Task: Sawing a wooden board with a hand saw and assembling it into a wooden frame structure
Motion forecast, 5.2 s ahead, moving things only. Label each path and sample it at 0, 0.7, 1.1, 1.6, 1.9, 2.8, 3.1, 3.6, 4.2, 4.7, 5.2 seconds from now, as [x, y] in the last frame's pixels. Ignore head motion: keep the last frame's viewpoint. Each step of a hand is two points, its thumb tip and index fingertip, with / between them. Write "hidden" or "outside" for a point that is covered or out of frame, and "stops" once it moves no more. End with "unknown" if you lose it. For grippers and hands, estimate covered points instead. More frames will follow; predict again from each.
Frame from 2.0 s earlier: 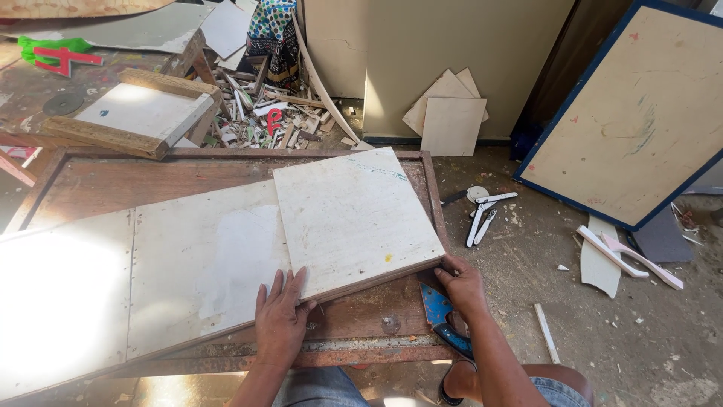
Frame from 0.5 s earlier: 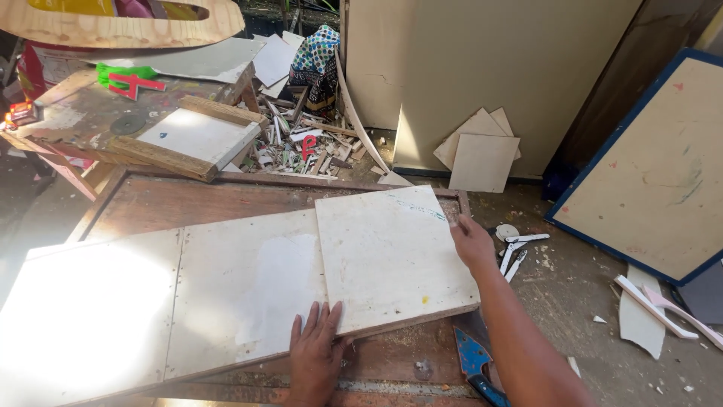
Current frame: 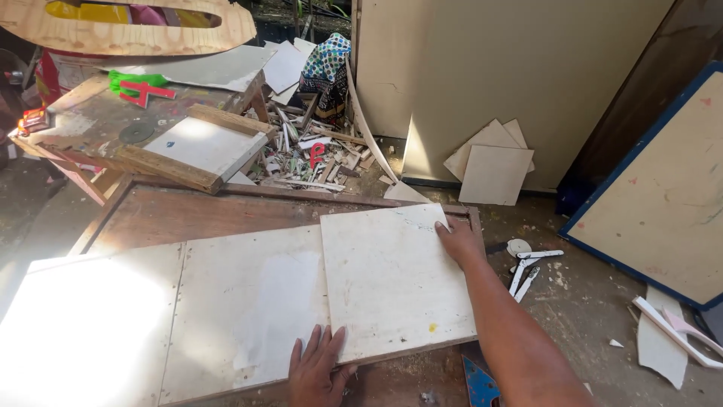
left hand: [354, 366]/[341, 330] [359, 365]/[326, 324] [358, 365]/[326, 323] [358, 368]/[330, 323] stops
right hand: [438, 221]/[448, 218] [440, 222]/[448, 221] [449, 219]/[455, 224] [449, 225]/[453, 224] [448, 224]/[452, 224] [447, 226]/[452, 223] [447, 225]/[451, 223] [499, 254]/[484, 255] [493, 331]/[487, 321] stops

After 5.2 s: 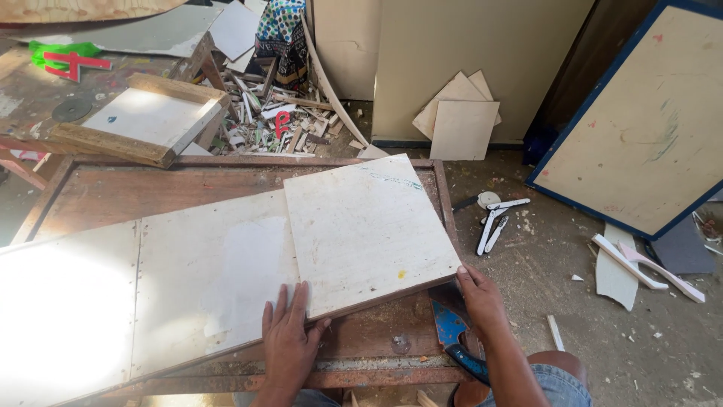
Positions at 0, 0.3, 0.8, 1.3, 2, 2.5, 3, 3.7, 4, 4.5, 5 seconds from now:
square white plywood panel with wooden battens: [368, 235] [355, 211] [306, 199] [364, 254] [362, 283] [355, 251] [346, 242] [310, 153] [304, 200] [332, 256] [336, 254]
left hand: [329, 321]/[304, 283] [325, 322]/[292, 285] [338, 304]/[292, 264] [292, 306]/[293, 267] [289, 259]/[288, 222] [374, 354]/[372, 282] [356, 359]/[342, 287] [288, 171]/[267, 139] [246, 163]/[263, 138] [286, 200]/[261, 159] [299, 309]/[258, 284]
right hand: [459, 269]/[459, 263] [424, 264]/[438, 231] [316, 277]/[325, 234] [443, 271]/[485, 232] [413, 368]/[406, 346] [356, 320]/[352, 327] [334, 323]/[329, 319] [365, 257]/[393, 225] [398, 297]/[390, 263] [357, 321]/[360, 309] [362, 322]/[353, 338]

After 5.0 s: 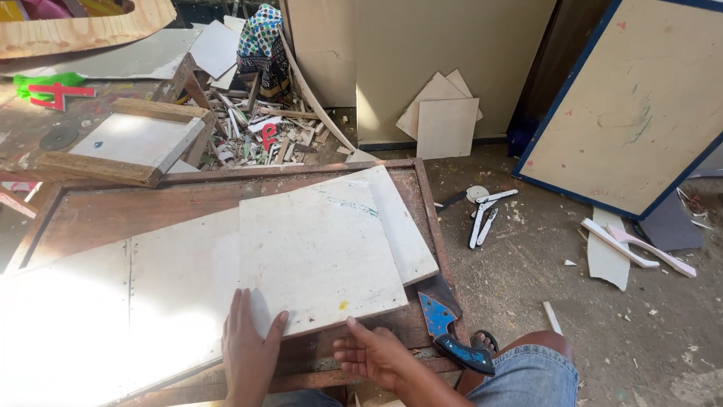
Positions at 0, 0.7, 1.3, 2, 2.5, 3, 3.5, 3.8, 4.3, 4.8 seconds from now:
square white plywood panel with wooden battens: [319, 256] [318, 258] [319, 250] [298, 231] [282, 224] [285, 220] [294, 203] [264, 193] [260, 189] [261, 184]
hand saw with blue handle: [435, 298] [435, 298] [439, 301] [445, 308] [449, 305] [447, 305] [442, 303] stops
left hand: [284, 311]/[244, 290] [274, 345]/[287, 366] [336, 307]/[343, 310] [315, 245]/[326, 252] [298, 233]/[314, 243] [304, 236]/[317, 243] [354, 282]/[356, 280] [339, 281]/[327, 295] [336, 286]/[338, 283] [336, 288]/[332, 287]
right hand: [348, 319]/[342, 336] [393, 351]/[391, 332] [439, 349]/[445, 326] [439, 348]/[444, 326] stops

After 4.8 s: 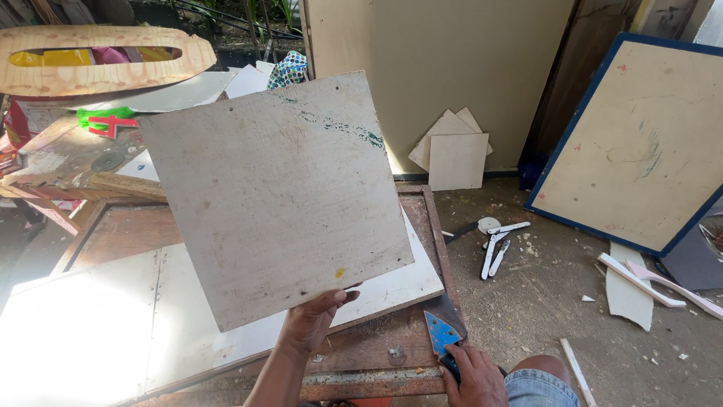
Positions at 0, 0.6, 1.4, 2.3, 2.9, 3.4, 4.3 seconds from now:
square white plywood panel with wooden battens: [280, 200] [303, 222] [314, 282] [276, 246] [271, 254] [326, 314] [320, 265]
hand saw with blue handle: [441, 314] [440, 315] [440, 316] [478, 333] [501, 304] [452, 314] [443, 323]
left hand: [342, 297]/[339, 297] [357, 302]/[348, 302] [334, 330]/[344, 333] [297, 297]/[281, 249] [299, 315]/[275, 267] [385, 394]/[379, 334] [238, 241]/[249, 262]
right hand: [440, 368]/[447, 343] [441, 368]/[448, 342] [443, 367]/[448, 345] outside/[527, 373] [522, 395]/[533, 377] [478, 398]/[483, 376] [469, 399]/[468, 393]

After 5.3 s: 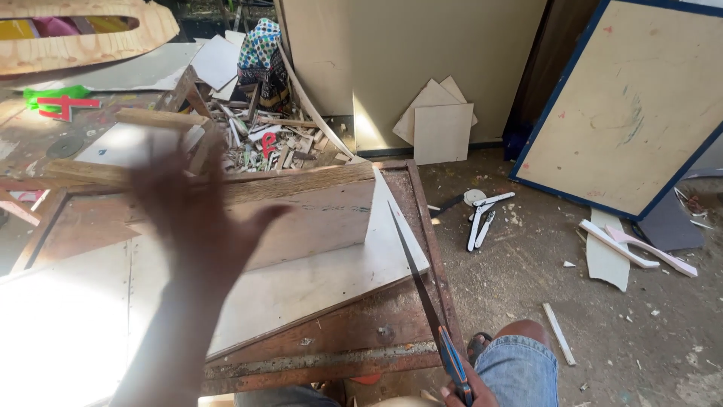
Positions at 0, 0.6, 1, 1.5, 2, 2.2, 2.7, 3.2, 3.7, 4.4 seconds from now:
square white plywood panel with wooden battens: [277, 220] [258, 202] [250, 197] [247, 201] [244, 205] [246, 204] [246, 207] [246, 205] [239, 203] [237, 200]
hand saw with blue handle: [427, 303] [403, 243] [379, 218] [366, 203] [370, 216] [369, 212] [365, 213] [369, 215] [364, 223] [368, 245]
left hand: [296, 205]/[218, 130] [330, 165]/[307, 138] [350, 145]/[296, 137] [345, 180]/[310, 148] [347, 182]/[311, 149] [359, 180]/[307, 147] [334, 180]/[311, 153] [339, 180]/[311, 149] [331, 171]/[301, 141] [331, 174]/[300, 140]
right hand: [443, 388]/[451, 349] [424, 339]/[430, 303] [403, 317]/[408, 275] [384, 282]/[395, 249] [387, 298]/[383, 294] [389, 298]/[393, 265] [377, 287]/[387, 255] [383, 292]/[381, 266] [382, 293]/[383, 267] [388, 316]/[385, 299]

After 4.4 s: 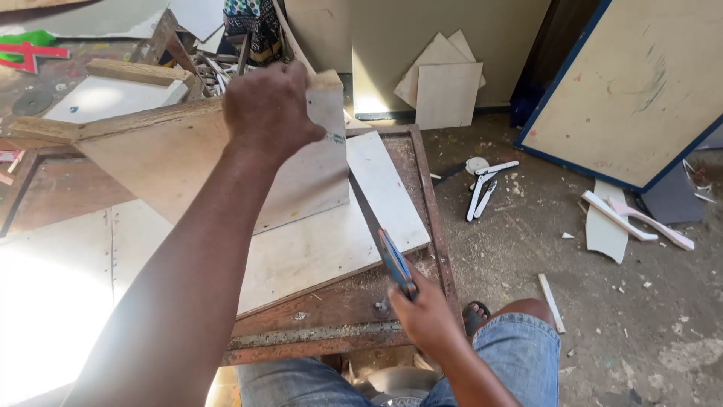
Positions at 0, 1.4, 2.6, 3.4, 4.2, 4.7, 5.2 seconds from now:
square white plywood panel with wooden battens: [224, 163] [266, 170] [344, 202] [345, 202] [348, 199] [344, 205] [343, 203]
hand saw with blue handle: [368, 215] [462, 260] [467, 282] [230, 283] [170, 268] stops
left hand: [329, 135]/[293, 94] [257, 167]/[250, 114] [364, 264]/[371, 226] [266, 309]/[265, 295] [288, 285]/[293, 247] [312, 291]/[299, 256] [317, 287]/[301, 253]
right hand: [388, 290]/[386, 271] [471, 325]/[474, 307] [449, 331]/[478, 293] [309, 383]/[297, 344] [422, 242]/[431, 202] [425, 254]/[437, 210] [421, 249]/[431, 219]

